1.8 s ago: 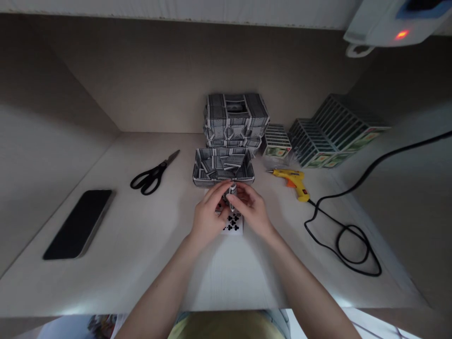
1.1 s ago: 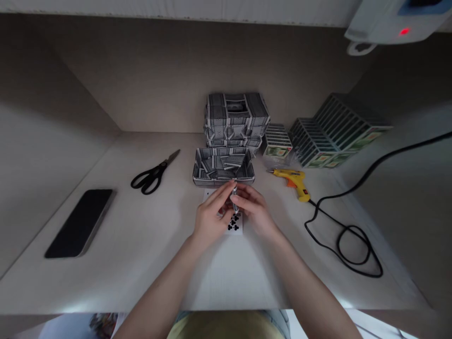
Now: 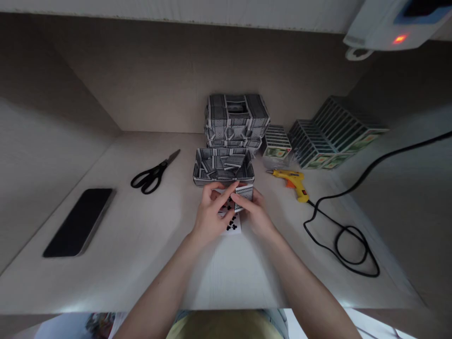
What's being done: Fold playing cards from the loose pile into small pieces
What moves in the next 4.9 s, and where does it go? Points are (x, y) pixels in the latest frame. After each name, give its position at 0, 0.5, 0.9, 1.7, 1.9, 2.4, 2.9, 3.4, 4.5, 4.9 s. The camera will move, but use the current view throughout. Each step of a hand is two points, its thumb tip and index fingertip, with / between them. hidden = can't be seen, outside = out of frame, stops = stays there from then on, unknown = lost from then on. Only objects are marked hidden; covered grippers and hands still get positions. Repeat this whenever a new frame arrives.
folded grey-patterned card piece: (241, 197) (240, 196) (240, 193) (233, 196) (233, 196) (232, 197) (233, 196) (234, 194) (221, 208) (223, 196)
left hand: (230, 208)/(235, 184) (227, 194)/(235, 186) (231, 200)/(231, 182) (229, 207)/(231, 185) (229, 207)/(231, 186) (229, 208)/(231, 186) (227, 208)/(231, 186) (227, 207)/(232, 186) (221, 188)/(222, 209) (221, 189)/(219, 208)
right hand: (234, 196)/(235, 187) (229, 206)/(238, 183) (229, 207)/(239, 178) (239, 192)/(237, 189) (239, 192)/(237, 192) (238, 193)/(239, 194) (238, 193)/(236, 195) (232, 198)/(232, 191) (227, 202)/(224, 208) (227, 200)/(225, 201)

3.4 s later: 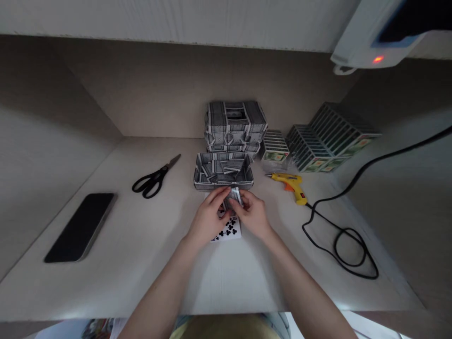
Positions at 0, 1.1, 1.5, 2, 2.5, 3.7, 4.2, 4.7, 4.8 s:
folded grey-patterned card piece: (234, 198) (222, 211) (223, 199) (225, 174) stops
ten of clubs playing card: (227, 229) (227, 229) (227, 229) (227, 229) (223, 228) (248, 203) (252, 200) (248, 213) (248, 212)
nine of clubs playing card: hidden hidden hidden (221, 207) (221, 207) (223, 208) (224, 204) (236, 210) (237, 211)
left hand: (228, 210)/(232, 189) (221, 192)/(223, 212) (222, 193)/(220, 212) (211, 190)/(221, 200) (205, 189)/(217, 198) (232, 221)/(222, 200) (236, 215)/(220, 197) (242, 225)/(236, 211) (245, 226)/(237, 212)
right hand: (232, 201)/(232, 194) (227, 206)/(225, 211) (228, 203)/(226, 205) (239, 195)/(235, 186) (218, 243)/(221, 211) (253, 187)/(253, 184) (260, 185)/(259, 181) (242, 190)/(234, 192) (244, 189)/(233, 192)

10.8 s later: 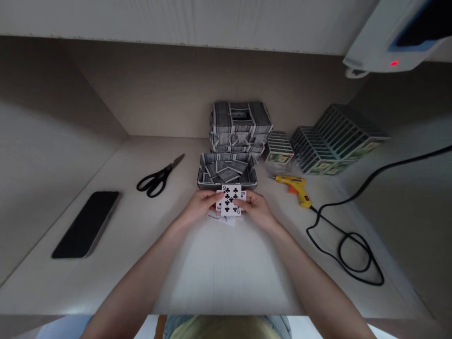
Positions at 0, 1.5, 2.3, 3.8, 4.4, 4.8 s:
left hand: (225, 195)/(226, 200) (231, 200)/(225, 203) (226, 195)/(218, 214) (228, 198)/(223, 209) stops
right hand: (234, 203)/(236, 200) (232, 204)/(239, 203) (231, 207)/(232, 204) (241, 197)/(238, 197) (240, 196)/(238, 194) (237, 198)/(237, 198)

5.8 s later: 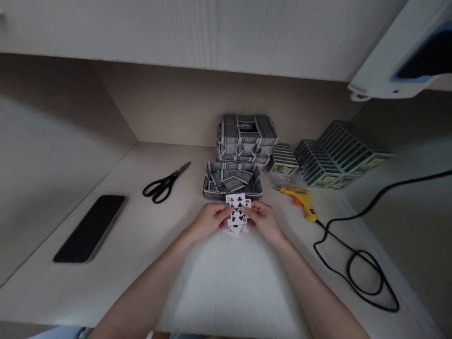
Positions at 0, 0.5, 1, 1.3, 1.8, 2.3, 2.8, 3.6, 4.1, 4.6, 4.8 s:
ten of clubs playing card: (247, 204) (246, 203) (246, 205) (246, 207) (248, 206) (244, 210) (248, 216) (245, 206) stops
nine of clubs playing card: (237, 209) (236, 208) (236, 209) (240, 209) (241, 209) (242, 212) (247, 216) (239, 209) stops
left hand: (234, 209)/(227, 223) (233, 209)/(226, 223) (232, 213)/(226, 224) (235, 217)/(232, 225) (236, 218)/(233, 224) (238, 222)/(236, 225) (240, 230)/(248, 222) (235, 218)/(229, 230) (232, 214)/(226, 227) (234, 217)/(227, 230) (238, 222)/(235, 236)
right hand: (243, 209)/(244, 212) (246, 206)/(240, 207) (246, 212)/(240, 208) (250, 214)/(246, 203) (249, 211)/(245, 205) (251, 212)/(246, 203) (253, 213)/(250, 206) (247, 213)/(242, 208) (245, 211)/(240, 210) (245, 212)/(239, 213) (245, 214)/(239, 218)

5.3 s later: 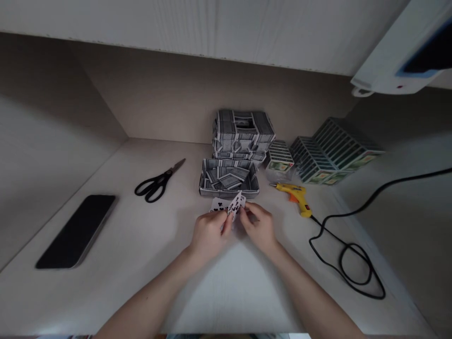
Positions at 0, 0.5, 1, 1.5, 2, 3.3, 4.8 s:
ten of clubs playing card: (242, 202) (242, 204) (243, 205) (243, 212) (244, 205) (242, 211) (242, 213)
nine of clubs playing card: (236, 205) (237, 207) (239, 207) (242, 211) (237, 209) (234, 215) (233, 218)
left hand: (231, 217)/(225, 229) (232, 218)/(227, 230) (235, 221)/(231, 231) (237, 226)/(243, 219) (235, 217)/(230, 230) (229, 212)/(225, 224) (226, 209)/(227, 200)
right hand: (243, 211)/(238, 206) (243, 211)/(239, 212) (244, 212)/(240, 211) (245, 212)/(242, 211) (244, 210)/(241, 208) (240, 212)/(239, 222) (242, 208)/(238, 208)

